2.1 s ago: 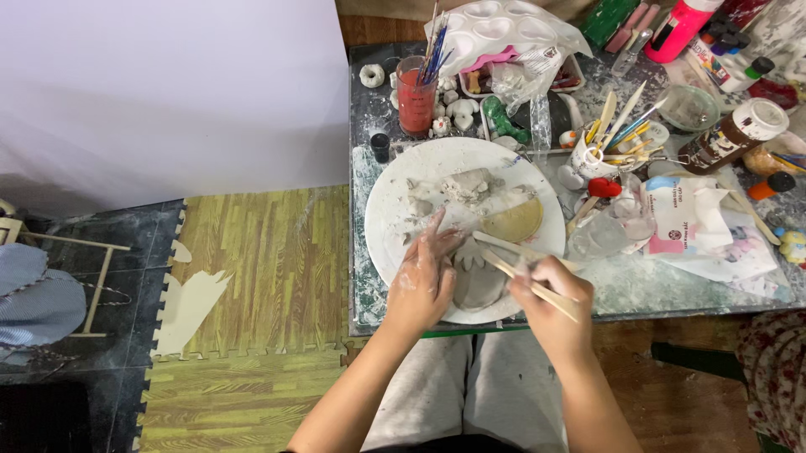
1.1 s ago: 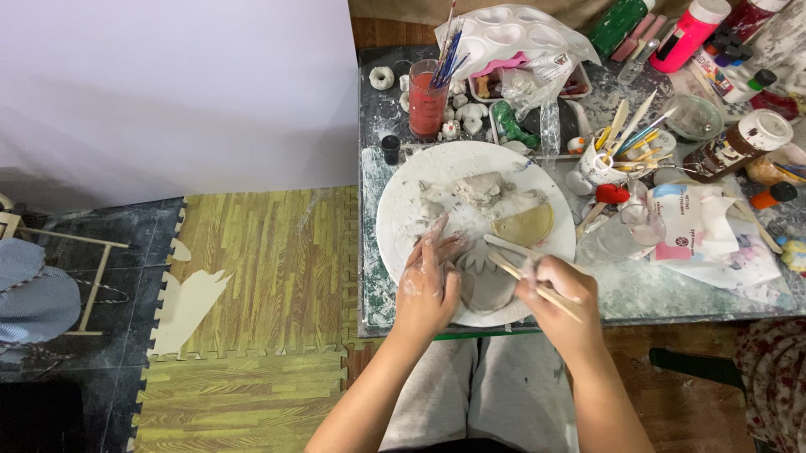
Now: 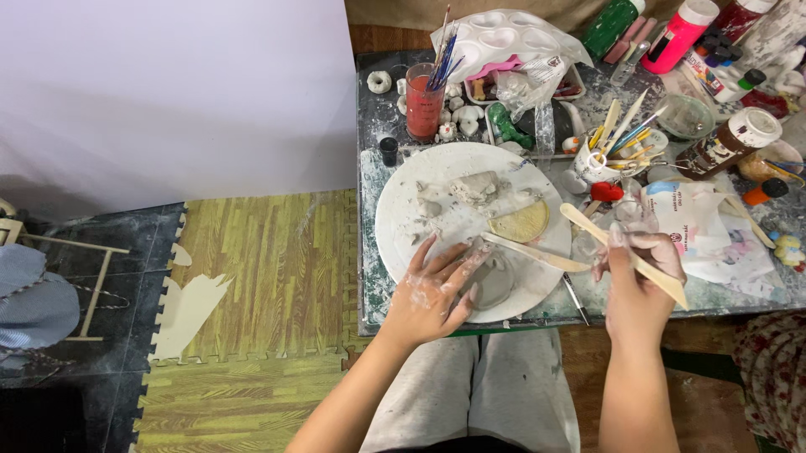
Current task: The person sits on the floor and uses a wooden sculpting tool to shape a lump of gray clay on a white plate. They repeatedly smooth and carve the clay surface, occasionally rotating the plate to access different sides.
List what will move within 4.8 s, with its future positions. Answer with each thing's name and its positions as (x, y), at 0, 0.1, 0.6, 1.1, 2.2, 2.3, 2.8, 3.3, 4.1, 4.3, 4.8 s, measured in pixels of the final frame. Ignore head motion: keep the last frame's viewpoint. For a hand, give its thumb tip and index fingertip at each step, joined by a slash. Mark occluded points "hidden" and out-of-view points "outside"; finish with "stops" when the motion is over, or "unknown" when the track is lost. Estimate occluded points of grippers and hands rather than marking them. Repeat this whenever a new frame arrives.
wooden sculpting tool: (623, 254) (615, 260) (546, 300) (551, 292) (537, 304) (547, 303) (538, 305) (554, 311) (572, 316) (610, 291) (554, 274)
flat gray clay dish with leaf pattern: (489, 279) (489, 279) (491, 279) (494, 273) (486, 277) (486, 276) (484, 274) (501, 277) (513, 270) (489, 272) (475, 273)
left hand: (470, 295)/(484, 248) (476, 297)/(489, 253) (481, 292)/(496, 247) (491, 291)/(501, 251) (494, 306)/(492, 253) (496, 307)/(490, 250) (496, 300)/(490, 249) (514, 299)/(495, 238) (528, 299)/(493, 234) (505, 307)/(461, 235) (493, 305)/(430, 249)
right hand: (612, 239)/(620, 246) (601, 254)/(610, 252) (535, 299)/(540, 292) (541, 291)/(550, 287) (523, 300)/(533, 297) (537, 297)/(547, 295) (520, 302)/(529, 300) (545, 302)/(554, 303) (552, 294)/(561, 303) (592, 288)/(595, 284) (540, 274)/(536, 274)

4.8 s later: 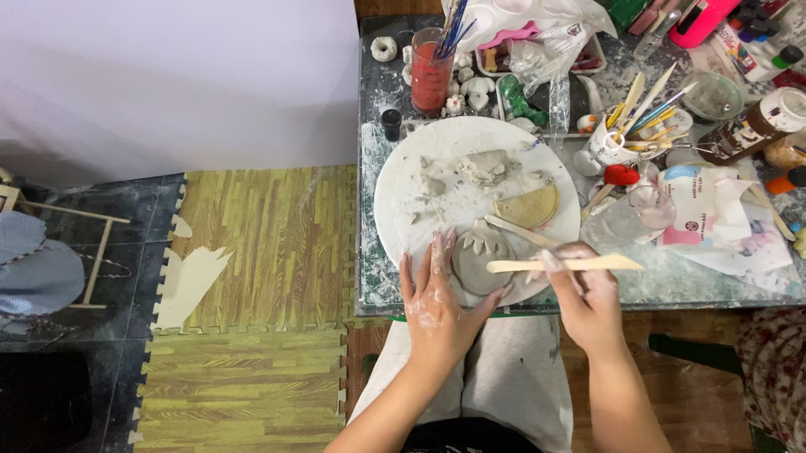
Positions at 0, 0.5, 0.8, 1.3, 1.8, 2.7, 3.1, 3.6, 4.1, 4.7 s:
wooden sculpting tool: (564, 264) (498, 235) (501, 212) (532, 232) (527, 243) (533, 243) (527, 244) (541, 250) (534, 242) (538, 242)
left hand: (498, 294)/(435, 235) (495, 293)/(432, 233) (492, 293)/(440, 236) (490, 291)/(435, 233) (483, 298)/(441, 232) (486, 296)/(450, 230) (487, 298)/(453, 234) (486, 300)/(452, 233) (490, 298)/(449, 228) (505, 288)/(449, 224)
right hand: (550, 264)/(544, 264) (492, 246)/(487, 237) (488, 224)/(487, 214) (515, 244)/(518, 240) (509, 251)/(511, 251) (512, 249)/(516, 253) (511, 254)/(516, 256) (519, 257)/(521, 258) stops

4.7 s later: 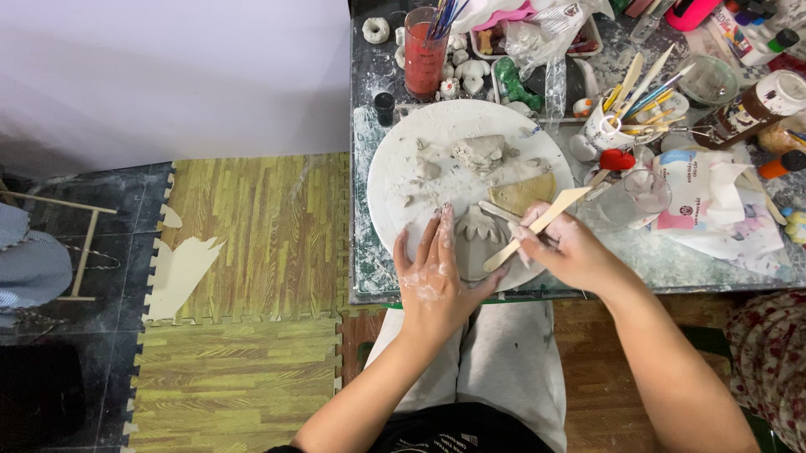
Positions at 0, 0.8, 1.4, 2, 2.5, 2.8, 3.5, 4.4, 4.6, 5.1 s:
wooden sculpting tool: (535, 226) (571, 218) (572, 292) (552, 292) (578, 290) (563, 274) (570, 244) (557, 290) (536, 280) (574, 276)
flat gray clay dish with leaf pattern: (479, 245) (481, 248) (499, 245) (501, 245) (509, 250) (506, 251) (484, 248) (489, 247) (490, 249) (485, 259)
left hand: (502, 272)/(446, 207) (499, 274)/(459, 203) (516, 273)/(473, 212) (523, 268)/(474, 212) (518, 275)/(508, 208) (521, 274)/(506, 192) (500, 277)/(495, 194) (509, 270)/(473, 190) (508, 276)/(475, 196) (505, 284)/(503, 226)
right hand: (516, 241)/(521, 239) (547, 228)/(551, 223) (540, 256)/(551, 273) (526, 272)/(548, 287) (557, 256)/(569, 266) (536, 263)/(549, 261) (537, 252)/(547, 243) (529, 262)/(547, 268) (515, 261)/(531, 264) (554, 254)/(571, 257)

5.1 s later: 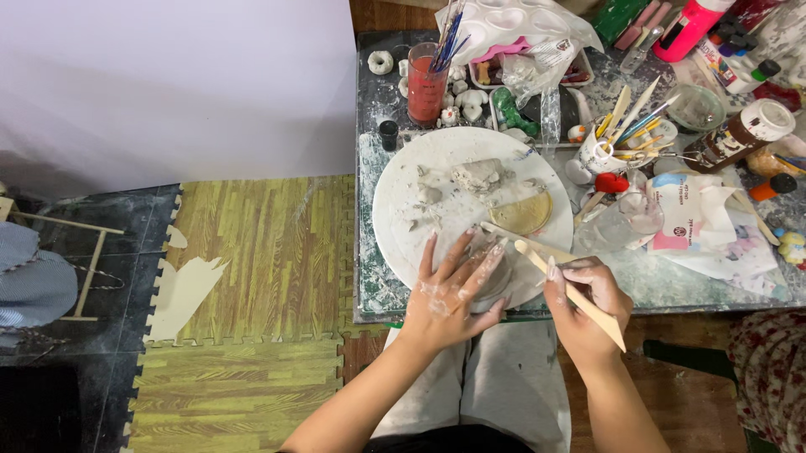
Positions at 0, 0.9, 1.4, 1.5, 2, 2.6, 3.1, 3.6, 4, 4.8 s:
wooden sculpting tool: (570, 292) (554, 229) (538, 226) (541, 228) (568, 232) (580, 229) (571, 222) (518, 242) (532, 229) (594, 279)
flat gray clay dish with leaf pattern: (489, 271) (489, 271) (489, 271) (489, 271) (489, 271) (489, 271) (489, 271) (489, 271) (489, 271) (506, 248)
left hand: (504, 300)/(501, 244) (463, 238)/(453, 198) (475, 237)/(462, 201) (476, 237)/(462, 202) (451, 245)/(454, 215) (475, 287)/(473, 236) (478, 290)/(465, 230) (467, 292)/(459, 235) (470, 293)/(459, 236) (463, 283)/(444, 228)
right hand: (551, 270)/(567, 273) (535, 226)/(533, 233) (519, 228)/(519, 233) (524, 226)/(523, 232) (551, 226)/(545, 226) (569, 223)/(556, 220) (549, 224)/(546, 222) (498, 256)/(492, 245) (505, 244)/(503, 235) (566, 276)/(579, 261)

